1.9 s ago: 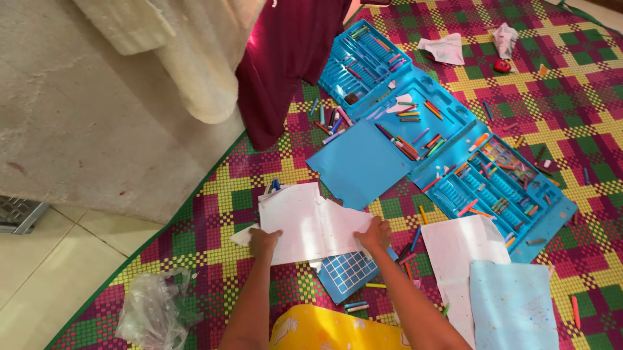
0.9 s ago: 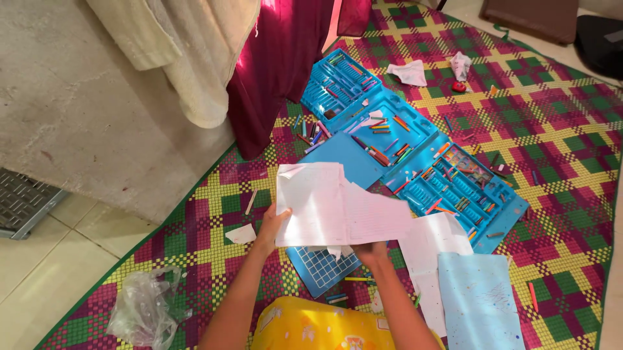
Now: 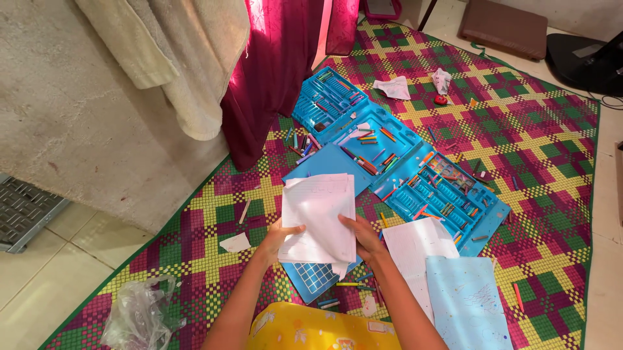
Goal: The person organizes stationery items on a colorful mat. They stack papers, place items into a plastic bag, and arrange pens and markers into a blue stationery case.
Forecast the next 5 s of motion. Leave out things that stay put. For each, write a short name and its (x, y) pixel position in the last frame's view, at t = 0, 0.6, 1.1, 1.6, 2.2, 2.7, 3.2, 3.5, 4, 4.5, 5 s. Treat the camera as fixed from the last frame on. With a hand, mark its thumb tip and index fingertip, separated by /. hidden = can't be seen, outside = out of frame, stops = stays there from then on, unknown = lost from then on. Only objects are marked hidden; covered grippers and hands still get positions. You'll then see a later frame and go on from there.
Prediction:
torn white notebook pages: (318, 219) (324, 222) (318, 208) (298, 247) (287, 240) (315, 217) (327, 228) (330, 236) (336, 233) (336, 228) (340, 227)
blue grid-pattern notebook: (314, 277) (314, 277) (314, 277) (335, 260) (329, 250) (371, 193) (357, 222) (360, 230) (366, 234) (367, 225) (371, 225)
light blue scribbled paper: (467, 303) (467, 303) (467, 303) (467, 303) (467, 303) (467, 303) (467, 303) (467, 303) (473, 298) (470, 295) (470, 287)
left hand: (304, 227)/(300, 219) (307, 229)/(303, 218) (317, 227)/(325, 227) (286, 234)/(287, 231) (278, 231)/(278, 227) (309, 207)/(310, 199) (328, 196)/(344, 204) (348, 219)/(347, 210) (355, 223)/(353, 215) (354, 214)/(353, 207) (359, 215)/(356, 209)
right hand: (341, 217)/(336, 213) (338, 218)/(341, 214) (314, 251)/(316, 214) (330, 236)/(332, 232) (337, 256)/(344, 264) (401, 185)/(407, 184) (380, 208)/(386, 207) (390, 218)/(397, 219) (413, 288)/(436, 281) (427, 289)/(439, 281) (429, 264)/(437, 255)

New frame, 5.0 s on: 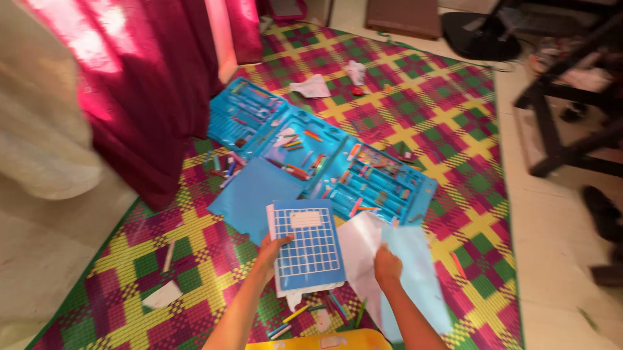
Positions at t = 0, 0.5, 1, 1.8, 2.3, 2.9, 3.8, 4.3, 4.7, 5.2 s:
torn white notebook pages: (275, 255) (314, 229) (311, 214) (297, 220) hidden hidden hidden hidden hidden hidden
blue grid-pattern notebook: (308, 244) (347, 248) (354, 259) (339, 278) (333, 247) (337, 243) hidden hidden (327, 296) (321, 295)
light blue scribbled paper: (414, 280) (409, 215) (383, 188) (338, 223) (307, 260) (310, 254) (314, 269) (309, 272) (292, 268) (284, 261)
white lined sheet with purple mark: (362, 248) (362, 248) (362, 248) (362, 248) (360, 265) (360, 260) (341, 195) (326, 227) (326, 232) (319, 244)
left hand: (292, 237)/(290, 231) (332, 238)/(332, 231) (328, 229)/(331, 220) (308, 232)/(314, 221) (295, 245)/(292, 241) (299, 241)/(295, 238) (295, 231)/(286, 229) (299, 237)/(299, 234) (299, 232)/(303, 232) (303, 237)/(302, 227)
right hand: (378, 262)/(384, 252) (420, 203)/(427, 191) (437, 201)/(449, 194) (362, 219)/(376, 204) (359, 264)/(381, 256) (374, 264)/(381, 262) (399, 191)/(403, 182) (358, 220)/(356, 205) (339, 224)/(358, 213) (328, 247)/(351, 224)

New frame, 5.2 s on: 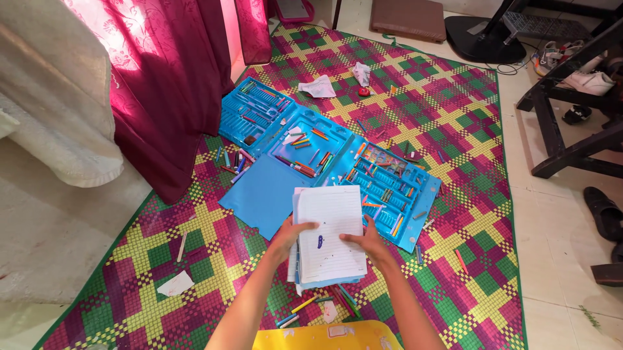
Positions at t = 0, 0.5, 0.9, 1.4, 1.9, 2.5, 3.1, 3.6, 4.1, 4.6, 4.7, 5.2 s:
blue grid-pattern notebook: (331, 283) (326, 282) (322, 281) (317, 280) (278, 271) (289, 265) hidden hidden hidden hidden hidden hidden
light blue scribbled paper: (297, 248) (289, 242) (283, 237) (276, 231) hidden hidden hidden hidden hidden hidden hidden hidden
white lined sheet with purple mark: (331, 233) (333, 244) (330, 237) (309, 236) (272, 228) (279, 226) (278, 220) stops
clear plastic bag: hidden hidden hidden hidden outside outside outside outside outside outside (69, 340) (234, 236)
white and orange paper scrap: (175, 284) (175, 284) (175, 284) (175, 284) (175, 284) (175, 284) (178, 290) (261, 268) (241, 263) (241, 263) (241, 263) (269, 242)
left hand: (316, 225)/(313, 217) (315, 248)/(314, 237) (310, 244)/(312, 236) (296, 247)/(285, 235) (257, 240)/(248, 232) (264, 254)/(250, 244) (194, 294)/(175, 282) (262, 263)/(262, 265) (127, 340)/outside outside (133, 326)/(126, 327) (239, 245)/(241, 237)
right hand: (339, 236)/(362, 216) (343, 252)/(345, 243) (343, 244)/(344, 236) (326, 240)/(327, 229) (293, 248)/(298, 235) (298, 243)/(308, 229) (279, 247)/(283, 234) (268, 269)/(281, 251) (205, 300)/(207, 280) (162, 311)/(169, 290) (179, 299)/(184, 280) (263, 268)/(262, 270)

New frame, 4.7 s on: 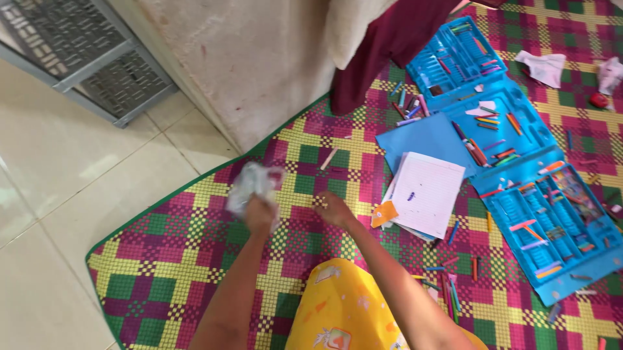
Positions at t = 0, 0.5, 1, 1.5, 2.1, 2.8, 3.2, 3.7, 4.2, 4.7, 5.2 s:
clear plastic bag: (253, 192) (413, 193) (477, 206) (511, 233) (514, 209) (511, 212) (534, 233) (533, 274) (531, 274) (523, 255) (564, 247)
white and orange paper scrap: (384, 214) (426, 215) (475, 217) (489, 237) (465, 204) (467, 200) hidden hidden hidden (481, 241) (500, 231)
small pinkish paper scrap: (432, 296) (432, 296) (432, 296) (432, 296) (432, 296) (429, 297) (427, 297) (490, 257) (484, 269) hidden hidden
left hand: (263, 201)/(258, 198) (376, 194)/(378, 188) (433, 202)/(431, 201) (436, 203)/(442, 198) (435, 176)/(422, 172) (452, 177)/(442, 175) (482, 193)/(472, 187) (490, 227)/(487, 221) (448, 225)/(464, 222) (442, 220)/(448, 203) (470, 209)/(471, 193)
right hand: (313, 207)/(320, 194) (385, 227)/(382, 228) (467, 219)/(464, 224) (483, 227)/(480, 222) (393, 247)/(394, 237) (429, 274)/(434, 265) (422, 300)/(434, 301) (495, 255)/(492, 255) (478, 281)/(481, 251) (537, 256)/(528, 261) (446, 281)/(456, 275)

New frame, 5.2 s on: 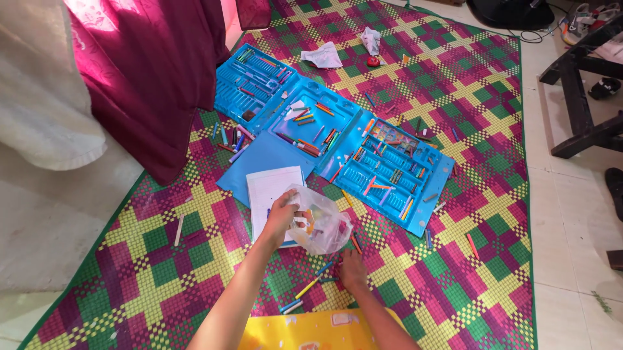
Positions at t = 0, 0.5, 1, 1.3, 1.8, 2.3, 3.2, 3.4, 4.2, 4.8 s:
clear plastic bag: (318, 222) (328, 220) (321, 185) (316, 192) (318, 201) (329, 216) (306, 205) (305, 206) (255, 189) (183, 164)
white and orange paper scrap: (307, 220) (309, 204) (312, 188) (307, 195) (305, 199) (318, 216) (290, 199) (284, 199) (264, 197) (217, 173)
left hand: (295, 207)/(295, 190) (306, 202)/(304, 187) (296, 178)/(295, 162) (292, 180)/(293, 166) (294, 184)/(294, 171) (305, 201)/(304, 187) (279, 189)/(280, 175) (282, 189)/(282, 175) (214, 179)/(224, 165) (159, 155)/(155, 145)
right hand: (338, 266)/(343, 256) (367, 212)/(370, 210) (338, 276)/(349, 262) (341, 278)/(346, 264) (357, 232)/(365, 226) (303, 302)/(295, 289) (265, 275)/(260, 264) (315, 269)/(315, 261) (283, 176)/(283, 172) (205, 222)/(205, 211)

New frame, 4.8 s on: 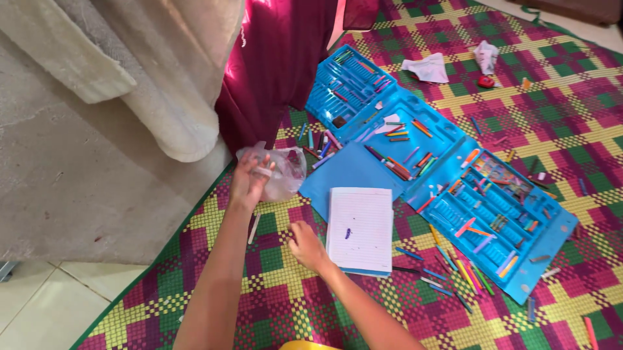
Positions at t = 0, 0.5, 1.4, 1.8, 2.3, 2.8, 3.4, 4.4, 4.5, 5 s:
white lined sheet with purple mark: (360, 229) (360, 229) (360, 229) (360, 229) (360, 229) (360, 229) (360, 229) (349, 225) (331, 225) (252, 235)
clear plastic bag: (274, 172) (265, 153) (243, 164) (240, 167) (237, 180) (242, 165) (252, 175) (284, 163) stops
white and orange paper scrap: (309, 188) (274, 162) hidden hidden (262, 179) (267, 166) (264, 175) (267, 181) (267, 181) hidden
wooden craft stick: (254, 228) (254, 228) (254, 228) (286, 215) (270, 189) hidden hidden hidden hidden hidden
left hand: (256, 161)/(251, 149) (246, 167)/(241, 154) (240, 171)/(233, 155) (237, 175)/(230, 158) (241, 187)/(238, 167) (240, 179)/(238, 160) (239, 191)/(234, 179) (334, 227)/(323, 228) (316, 227)/(309, 227) (240, 236)/(221, 242)
right hand: (288, 238)/(290, 225) (264, 232)/(256, 225) (282, 184)/(278, 175) (285, 234)/(292, 224) (274, 192)/(279, 189) (247, 221)/(255, 196) (311, 258)/(303, 246) (365, 221)/(370, 217) (349, 220)/(355, 213) (345, 224)/(364, 223)

